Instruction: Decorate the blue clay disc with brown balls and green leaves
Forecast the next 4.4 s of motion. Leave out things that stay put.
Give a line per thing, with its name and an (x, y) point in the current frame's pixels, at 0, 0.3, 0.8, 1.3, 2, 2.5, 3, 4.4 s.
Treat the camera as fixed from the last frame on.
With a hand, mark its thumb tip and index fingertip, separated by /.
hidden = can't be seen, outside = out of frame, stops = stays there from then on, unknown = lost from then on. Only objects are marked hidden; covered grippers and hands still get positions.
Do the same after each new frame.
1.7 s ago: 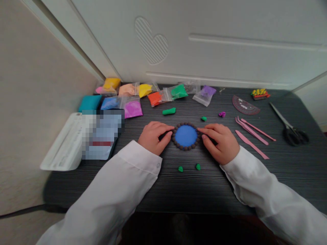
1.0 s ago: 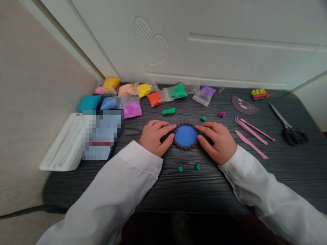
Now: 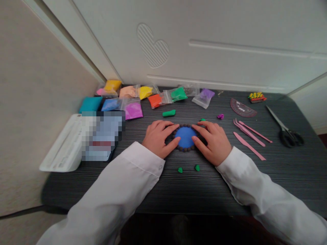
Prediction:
left hand: (179, 139)/(179, 126) (180, 139)/(180, 123) (183, 140)/(182, 125) (182, 139)/(181, 124) (182, 139)/(180, 123) (179, 138)/(178, 127) (173, 135)/(176, 129) (173, 131)/(174, 130)
right hand: (195, 139)/(193, 126) (189, 138)/(189, 122) (190, 138)/(189, 124) (187, 137)/(185, 123) (187, 137)/(186, 123) (189, 136)/(188, 123) (193, 135)/(191, 123) (200, 173)/(198, 167)

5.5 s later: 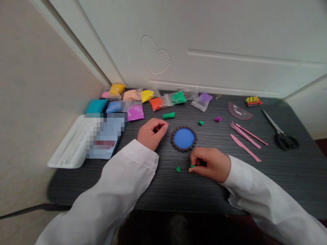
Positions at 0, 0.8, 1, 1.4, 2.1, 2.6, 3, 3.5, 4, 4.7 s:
small green clay piece: (192, 166) (184, 172) (184, 171) (190, 162) (205, 152) (204, 130) (197, 123) (191, 129) (190, 130) (182, 125)
small green clay piece: (178, 169) (178, 169) (180, 171) (185, 162) hidden hidden hidden hidden hidden hidden
left hand: (167, 126)/(168, 126) (167, 126)/(168, 127) (167, 126)/(168, 127) (167, 126)/(168, 127) (165, 125)/(166, 124) (162, 122)/(162, 112) (181, 119)/(182, 116) (187, 132)/(188, 128) (187, 132)/(189, 129) (182, 127)/(183, 124)
right hand: (191, 171)/(195, 168) (181, 178)/(175, 167) (181, 177)/(181, 171) (186, 169)/(187, 163) (194, 156)/(202, 150) (205, 133)/(198, 121) (198, 127)/(198, 122) (194, 134)/(194, 129) (195, 133)/(194, 130) (199, 134)/(199, 126)

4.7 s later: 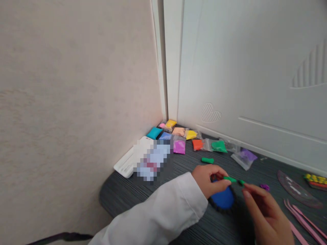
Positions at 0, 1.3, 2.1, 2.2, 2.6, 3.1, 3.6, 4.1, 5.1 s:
small green clay piece: (230, 180) (222, 227) (225, 225) (228, 222) (238, 224) (237, 223) (264, 171) (309, 167) outside
left hand: (231, 183)/(230, 179) (222, 233)/(221, 224) (227, 233)/(223, 224) (230, 231)/(227, 223) (233, 227)/(236, 224) (236, 231)/(238, 220) (260, 178)/(254, 167) (316, 170)/(303, 158) outside
right hand: (246, 198)/(246, 187) (231, 217)/(245, 186) (246, 222)/(239, 210) (248, 229)/(239, 218) outside/(244, 235) (248, 233)/(243, 226) (272, 179)/(271, 172) (304, 181)/(314, 168) outside

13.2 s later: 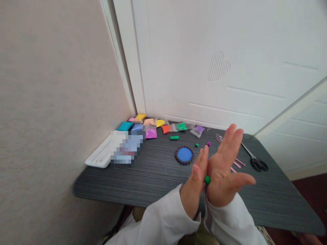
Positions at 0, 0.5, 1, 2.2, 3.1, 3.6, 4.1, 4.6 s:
small green clay piece: (207, 180) (201, 181) (206, 181) (205, 188) (185, 173) (179, 168) (189, 149) (189, 152)
left hand: (196, 163)/(207, 148) (195, 170)/(205, 150) (197, 174)/(207, 152) (199, 181)/(210, 150) unknown
right hand: (229, 170)/(236, 136) (223, 172)/(231, 133) (247, 190)/(244, 138) (235, 190)/(238, 141) (199, 154)/(210, 135) (183, 166)/(179, 163) (191, 153)/(189, 148) (191, 157)/(191, 149)

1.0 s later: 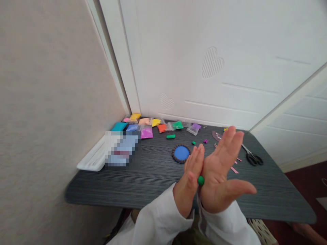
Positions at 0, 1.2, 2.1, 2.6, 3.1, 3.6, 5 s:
small green clay piece: (201, 180) (199, 189) (181, 173) (175, 168) (184, 148) (185, 151) (185, 152)
left hand: (192, 174)/(202, 150) (193, 181)/(204, 148) unknown
right hand: (241, 188)/(238, 135) (229, 189)/(231, 139) (194, 153)/(205, 133) (179, 165)/(175, 163) (187, 152)/(184, 147) (187, 156)/(187, 148) (187, 156)/(185, 151)

